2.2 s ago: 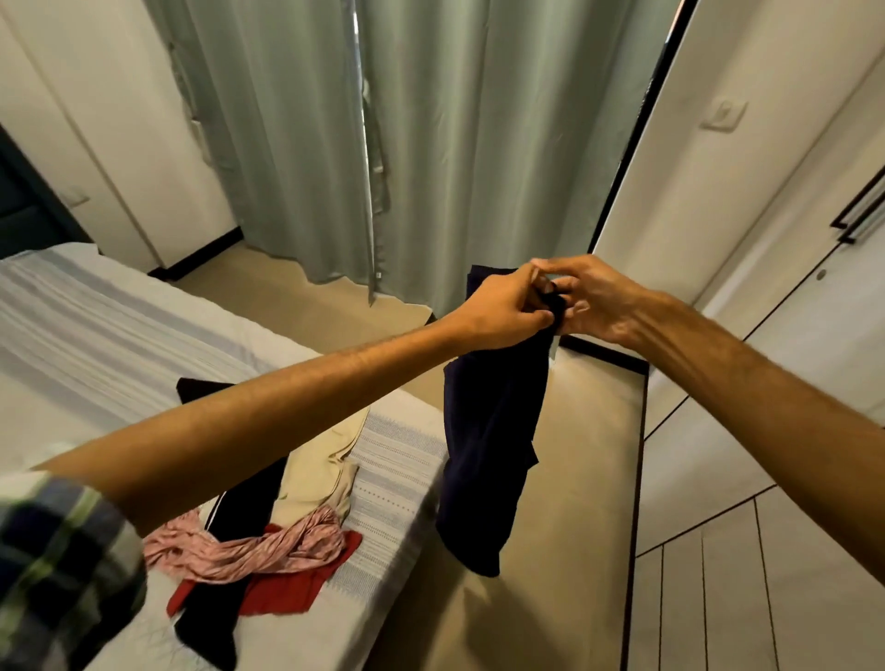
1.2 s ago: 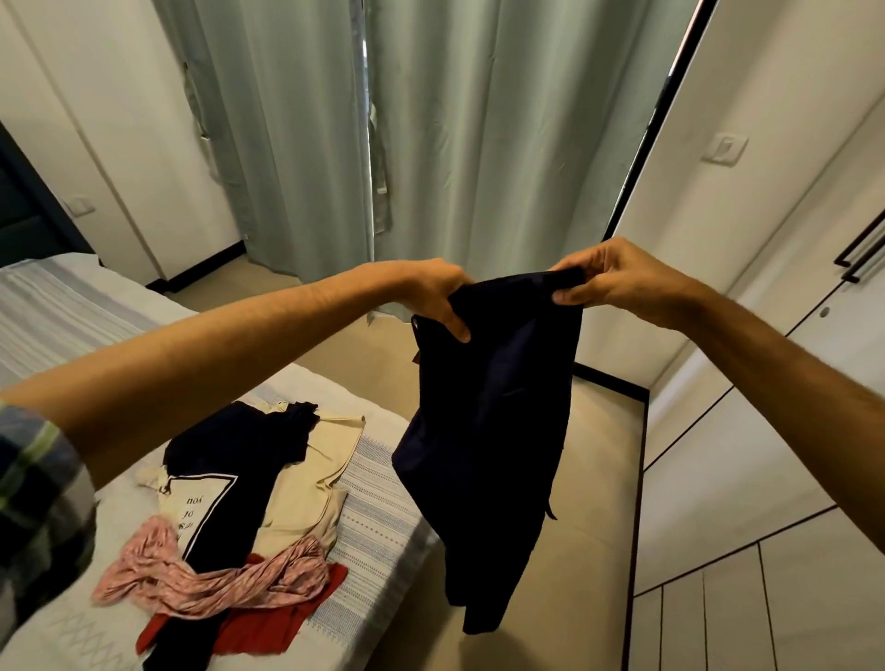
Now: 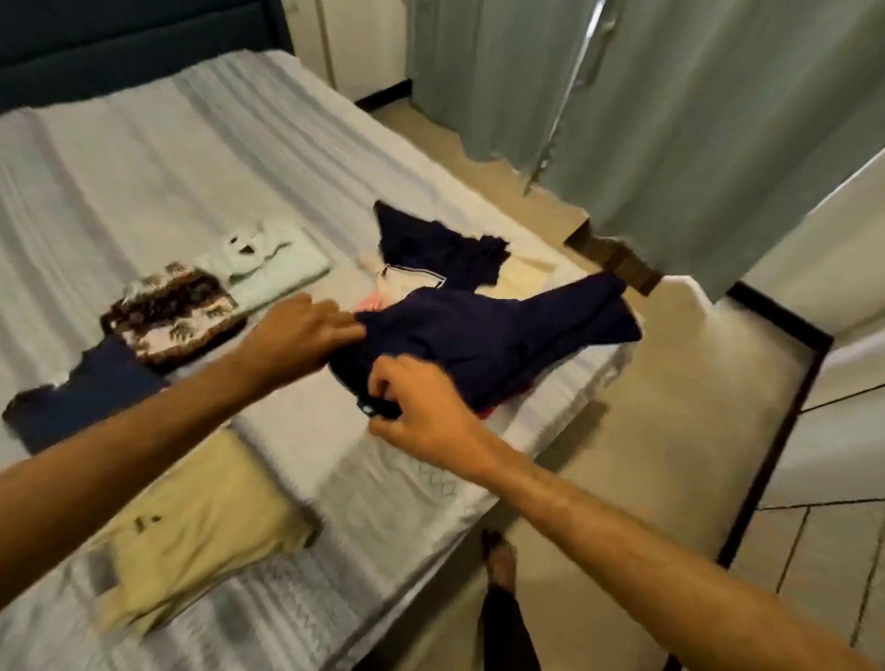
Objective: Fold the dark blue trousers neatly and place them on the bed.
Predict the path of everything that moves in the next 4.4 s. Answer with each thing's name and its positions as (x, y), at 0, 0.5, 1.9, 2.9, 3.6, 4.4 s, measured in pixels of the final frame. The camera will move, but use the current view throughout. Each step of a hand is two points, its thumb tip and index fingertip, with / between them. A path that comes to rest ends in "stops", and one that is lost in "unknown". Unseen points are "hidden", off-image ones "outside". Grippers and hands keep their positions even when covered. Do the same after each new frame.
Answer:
dark blue trousers: (477, 339) (356, 475) (387, 456) (423, 430) stops
left hand: (343, 321)/(360, 323) (146, 603)/(180, 565) (394, 525)/(389, 522) (465, 466)/(461, 456) (390, 404)/(414, 412) (389, 452)/(394, 442)
right hand: (390, 405)/(398, 382) (176, 659)/(181, 640) (454, 442)/(455, 440) (563, 365)/(557, 366) (490, 396)/(485, 389) (586, 345)/(572, 337)

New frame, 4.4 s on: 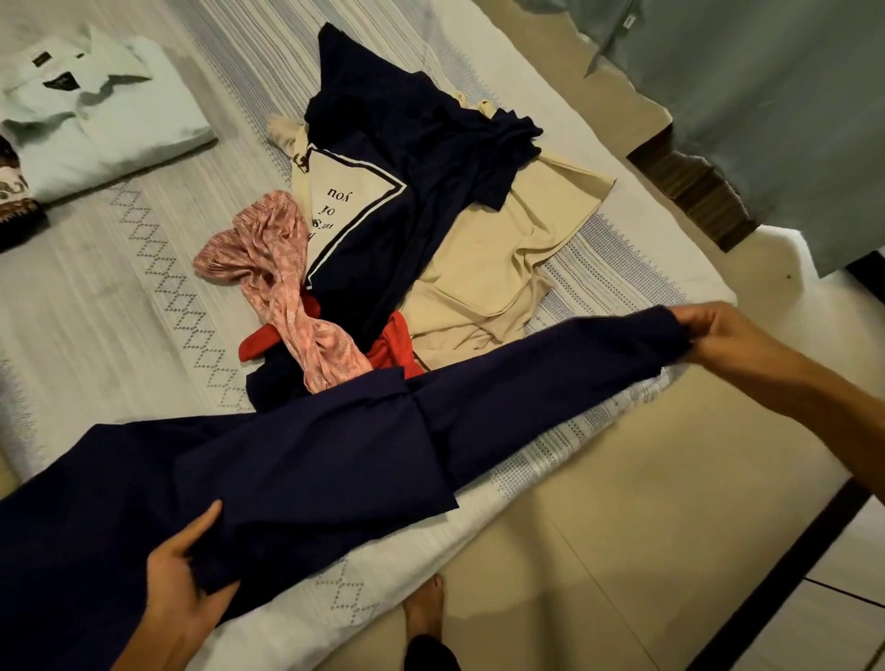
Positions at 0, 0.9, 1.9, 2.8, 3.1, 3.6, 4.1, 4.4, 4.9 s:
dark blue trousers: (283, 484) (280, 474) (295, 467) (313, 487) (317, 484) (316, 497) (317, 488) (319, 492) (330, 488)
left hand: (229, 504)/(242, 486) (237, 488)/(254, 476) (280, 462)/(295, 454) (375, 399)/(358, 385) (392, 397)/(394, 384) (400, 406)/(394, 400) (403, 390)/(402, 403) (401, 398)/(401, 399) (380, 358)/(374, 373)
right hand: (651, 360)/(628, 340) (580, 284)/(594, 273) (572, 304)/(575, 316) (566, 294)/(566, 314) (589, 343)/(587, 314) (596, 350)/(599, 354) (566, 318)/(582, 324) (571, 336)/(571, 329) (580, 318)/(577, 330)

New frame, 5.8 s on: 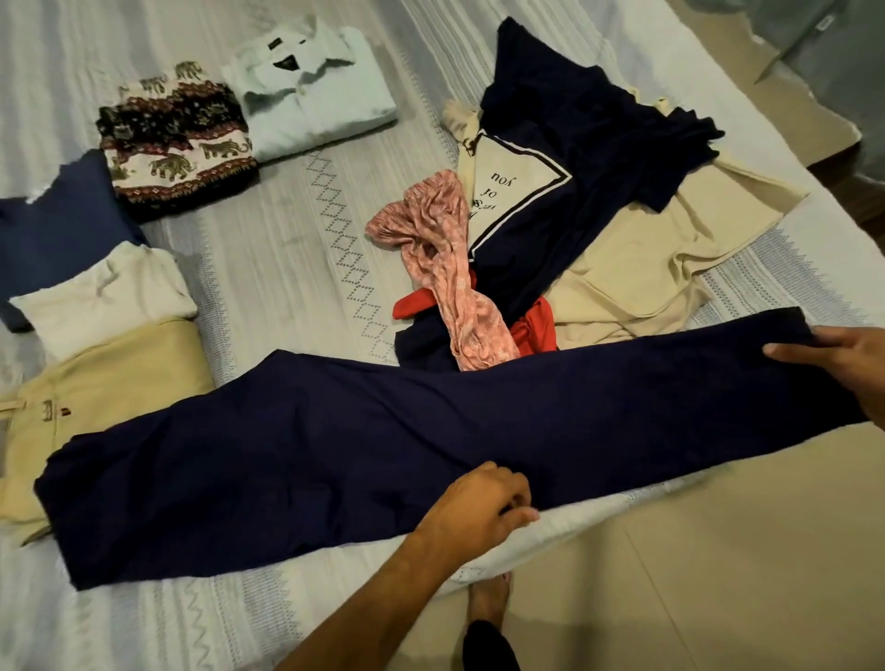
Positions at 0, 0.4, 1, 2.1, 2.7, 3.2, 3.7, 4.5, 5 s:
dark blue trousers: (415, 443) (305, 438) (352, 447) (363, 444) (296, 436) (267, 450) (310, 465) (315, 485) (181, 489)
left hand: (533, 512)/(520, 505) (325, 418)/(375, 427) (297, 451)/(296, 455) (315, 490)/(294, 445) (229, 480)/(244, 452) (170, 516)/(226, 491) (157, 578)/(196, 550) (145, 589)/(170, 583) (102, 612)/(157, 610)
right hand: (768, 365)/(771, 356) (410, 382)/(404, 350) (358, 534)/(361, 508) (458, 459)/(466, 423) (101, 462)/(128, 465) (159, 483)/(194, 458) (237, 478)/(266, 466) (231, 497)/(275, 475) outside

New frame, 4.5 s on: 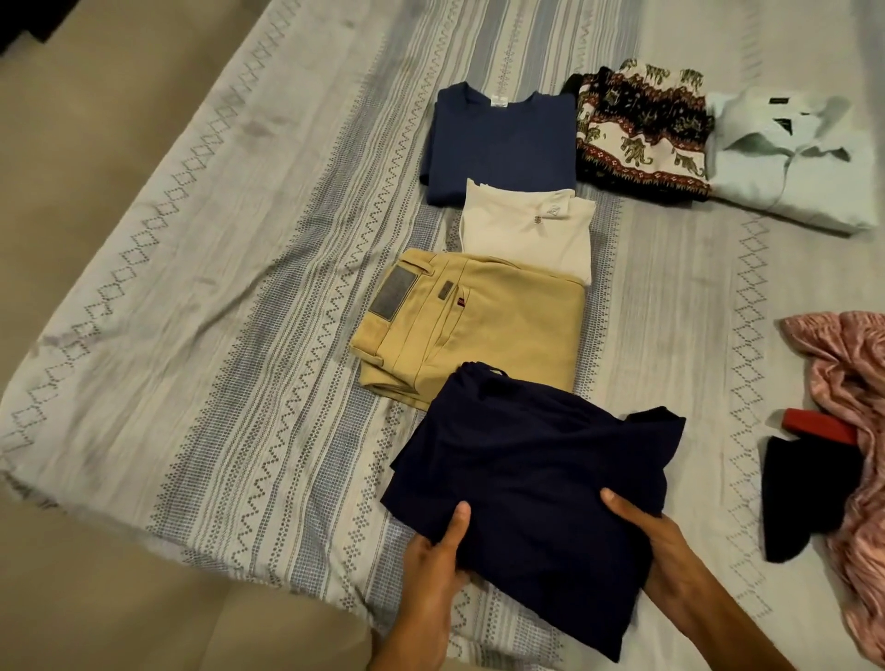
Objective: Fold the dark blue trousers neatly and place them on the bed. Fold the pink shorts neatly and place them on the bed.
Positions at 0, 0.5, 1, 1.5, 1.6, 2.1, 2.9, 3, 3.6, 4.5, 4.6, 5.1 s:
dark blue trousers: (536, 491) (508, 428) (446, 346) (464, 313) (462, 315) (468, 327) (558, 337) stops
pink patterned shorts: (857, 429) (857, 429) (857, 429) (857, 429) (857, 429) (857, 429) (857, 429) outside outside hidden hidden hidden
left hand: (474, 513)/(466, 514) (449, 511)/(499, 550) (288, 244)/(355, 275) (401, 305)/(380, 309) (392, 307)/(371, 309) (398, 321)/(379, 314) (609, 421)/(610, 369) (744, 443)/(703, 406) outside unknown
right hand: (601, 494)/(602, 488) (605, 478)/(635, 480) (627, 399)/(574, 372) (551, 395)/(532, 348) (549, 364)/(571, 353) (536, 405)/(540, 398) (842, 481)/(853, 457) outside outside unknown

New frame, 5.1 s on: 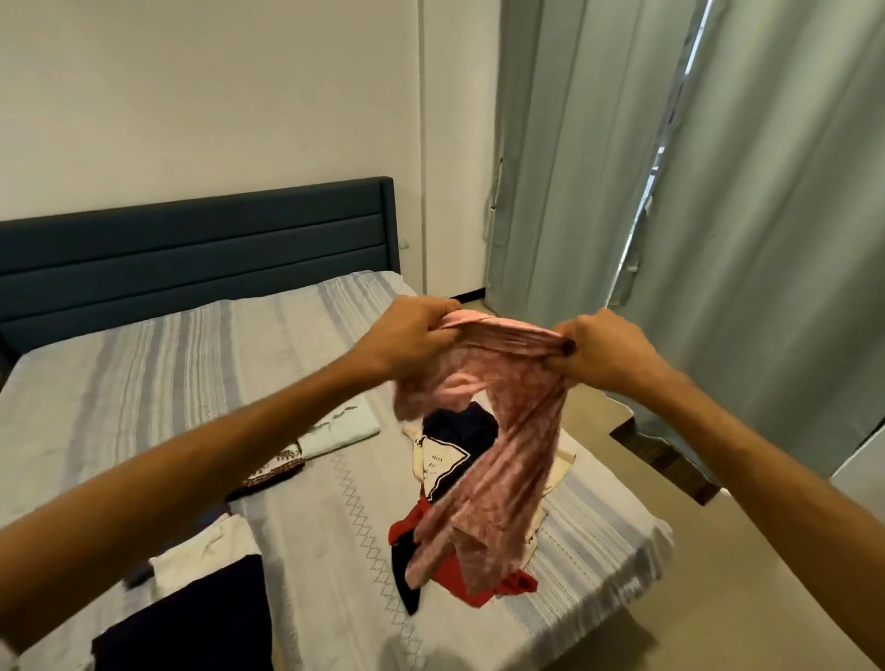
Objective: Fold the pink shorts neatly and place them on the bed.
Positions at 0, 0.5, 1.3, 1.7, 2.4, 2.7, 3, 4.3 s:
pink patterned shorts: (505, 429) (621, 371) (603, 393) (640, 443) (607, 431) (619, 392) (652, 384) (661, 482)
left hand: (462, 326)/(463, 336) (553, 262)/(559, 266) (495, 207)/(484, 216) (636, 373)/(629, 313) (620, 306)/(611, 313) (573, 265)/(566, 282) (604, 290)/(601, 292) (675, 457)/(685, 441)
right hand: (541, 357)/(547, 359) (694, 376)/(691, 369) (731, 427)/(730, 429) (657, 363)/(653, 356) (683, 410)/(668, 408) (715, 356)/(709, 339) (720, 342)/(679, 315) (685, 406)/(645, 361)

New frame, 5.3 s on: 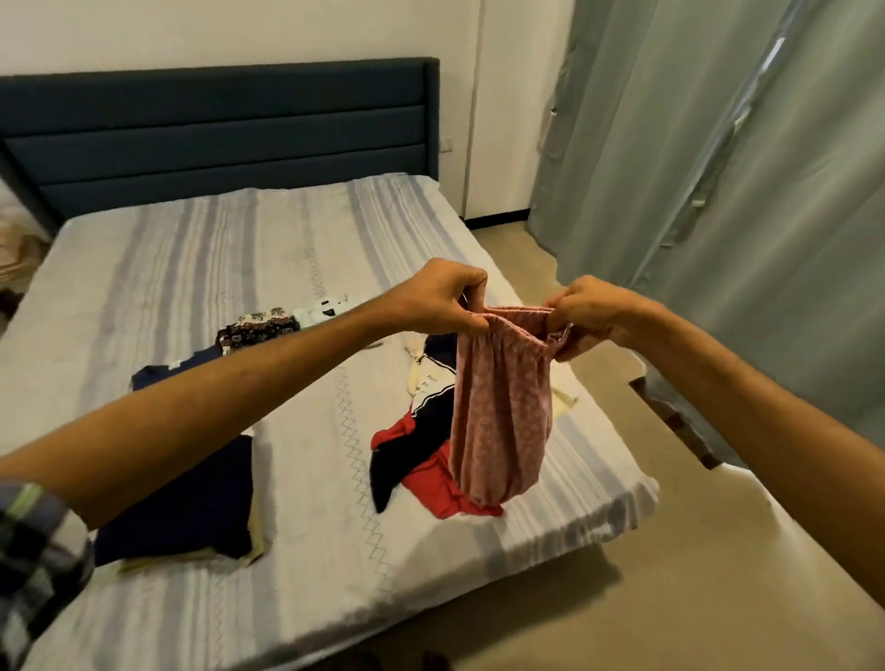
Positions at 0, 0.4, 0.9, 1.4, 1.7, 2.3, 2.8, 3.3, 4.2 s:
pink patterned shorts: (501, 404) (371, 315) (298, 253) (330, 468) (331, 493) (329, 466) (326, 464) (331, 465) (315, 462)
left hand: (487, 322)/(474, 311) (336, 236)/(335, 237) (276, 259)/(270, 249) (337, 558)/(340, 554) (354, 560)/(355, 561) (305, 432)/(304, 440) (316, 509)/(311, 500) (321, 535)/(326, 508) (282, 426)/(288, 424)
right hand: (549, 329)/(535, 330) (391, 236)/(395, 242) (335, 250)/(323, 246) (385, 532)/(386, 528) (386, 564)/(385, 574) (346, 428)/(348, 432) (353, 478)/(359, 470) (357, 512)/(347, 490) (335, 419)/(331, 419)

